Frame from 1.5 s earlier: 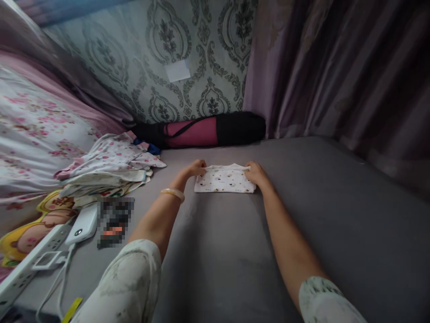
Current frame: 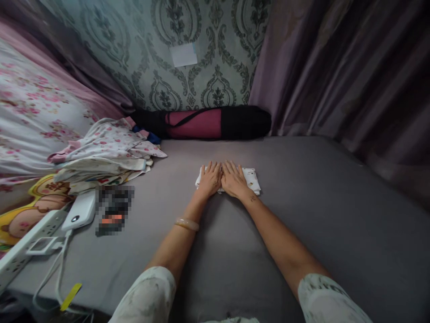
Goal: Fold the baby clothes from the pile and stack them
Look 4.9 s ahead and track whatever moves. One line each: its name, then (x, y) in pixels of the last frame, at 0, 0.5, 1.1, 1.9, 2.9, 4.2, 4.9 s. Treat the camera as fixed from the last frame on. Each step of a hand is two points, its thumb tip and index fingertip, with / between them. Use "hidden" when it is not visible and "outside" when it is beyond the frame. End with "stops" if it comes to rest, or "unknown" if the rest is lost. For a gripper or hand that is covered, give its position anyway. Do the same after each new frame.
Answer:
left hand: (222, 173)/(221, 164) (222, 176)/(222, 168) (224, 175)/(222, 167) (217, 175)/(212, 168) (206, 167)/(206, 162) (198, 165)/(200, 161) (193, 164)/(198, 161)
right hand: (223, 177)/(222, 164) (224, 178)/(223, 168) (228, 177)/(229, 167) (234, 176)/(238, 167) (238, 174)/(244, 166) (209, 176)/(214, 168) (198, 178)/(201, 167)

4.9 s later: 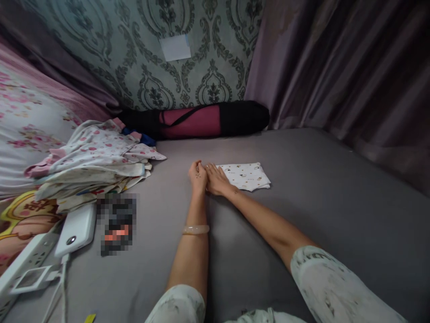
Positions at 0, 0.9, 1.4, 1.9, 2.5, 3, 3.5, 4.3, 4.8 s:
white baby garment with small dark print: (236, 177) (236, 177) (236, 177) (236, 177) (230, 178) (226, 178) (293, 174) (346, 186) (346, 188)
left hand: (199, 164)/(202, 161) (229, 173)/(229, 166) (227, 173)/(220, 166) (225, 175)/(219, 168) (211, 176)/(207, 179) unknown
right hand: (206, 178)/(206, 167) (236, 176)/(238, 166) (245, 175)/(248, 166) (246, 175)/(245, 167) (260, 174)/(262, 176) (262, 178)/(261, 175) (345, 173)/(340, 172) (420, 183)/(410, 180) (419, 183)/(409, 181)

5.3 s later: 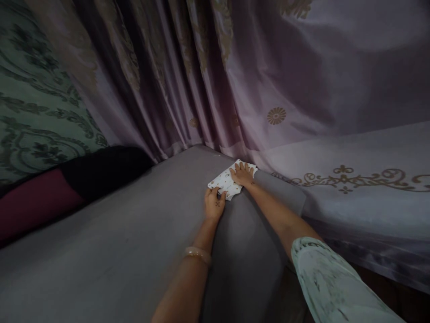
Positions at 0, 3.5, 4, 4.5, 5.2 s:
right hand: (231, 169)/(236, 164) (90, 297)/(91, 276) (89, 297)/(90, 277) (95, 282)/(88, 270) (17, 310)/(31, 283)

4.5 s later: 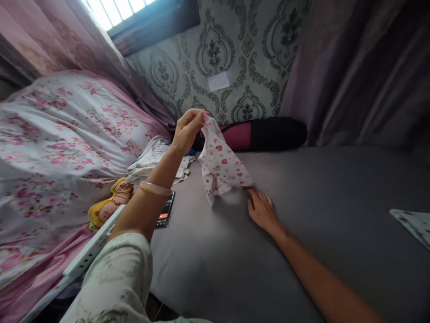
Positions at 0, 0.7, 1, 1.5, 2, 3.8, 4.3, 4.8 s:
pink heart-print long-sleeve baby shirt: (220, 166) (240, 197) (241, 202) (238, 202) (240, 204) (267, 197) (260, 143) (269, 156)
left hand: (202, 113)/(205, 118) (256, 166)/(254, 165) (254, 181)/(250, 159) (231, 177)/(229, 166) (232, 180)/(232, 167) (229, 161)/(224, 161) (214, 113)/(214, 115) unknown
right hand: (251, 200)/(248, 190) (250, 185)/(252, 178) (255, 186)/(252, 183) (258, 181)/(258, 174) (260, 182)/(258, 177) (301, 164)/(305, 166) (316, 99)/(313, 104) (321, 99)/(318, 107)

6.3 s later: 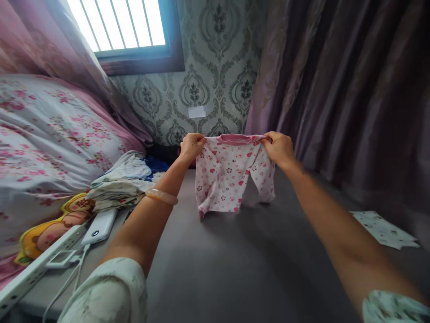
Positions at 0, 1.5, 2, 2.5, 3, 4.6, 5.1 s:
pink heart-print long-sleeve baby shirt: (227, 174) (227, 237) (225, 226) (224, 215) stops
left hand: (204, 140)/(206, 140) (207, 190)/(204, 193) (207, 188)/(204, 190) (206, 184)/(204, 184) (223, 191)/(220, 185) (245, 193)/(247, 189) (251, 196)/(247, 188)
right hand: (260, 137)/(259, 140) (245, 191)/(247, 194) (241, 189)/(243, 192) (240, 184)/(242, 185) (225, 191)/(228, 185) (285, 202)/(290, 202) unknown

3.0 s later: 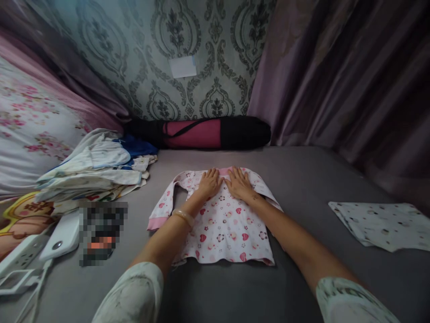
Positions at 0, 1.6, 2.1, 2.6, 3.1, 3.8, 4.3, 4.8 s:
left hand: (223, 179)/(219, 171) (250, 181)/(252, 175) (257, 185)/(252, 174) (259, 188)/(257, 178) (254, 190)/(254, 178) (259, 189)/(257, 179) (259, 189)/(257, 179) (237, 204)/(238, 199)
right hand: (225, 180)/(229, 171) (303, 196)/(309, 196) unknown

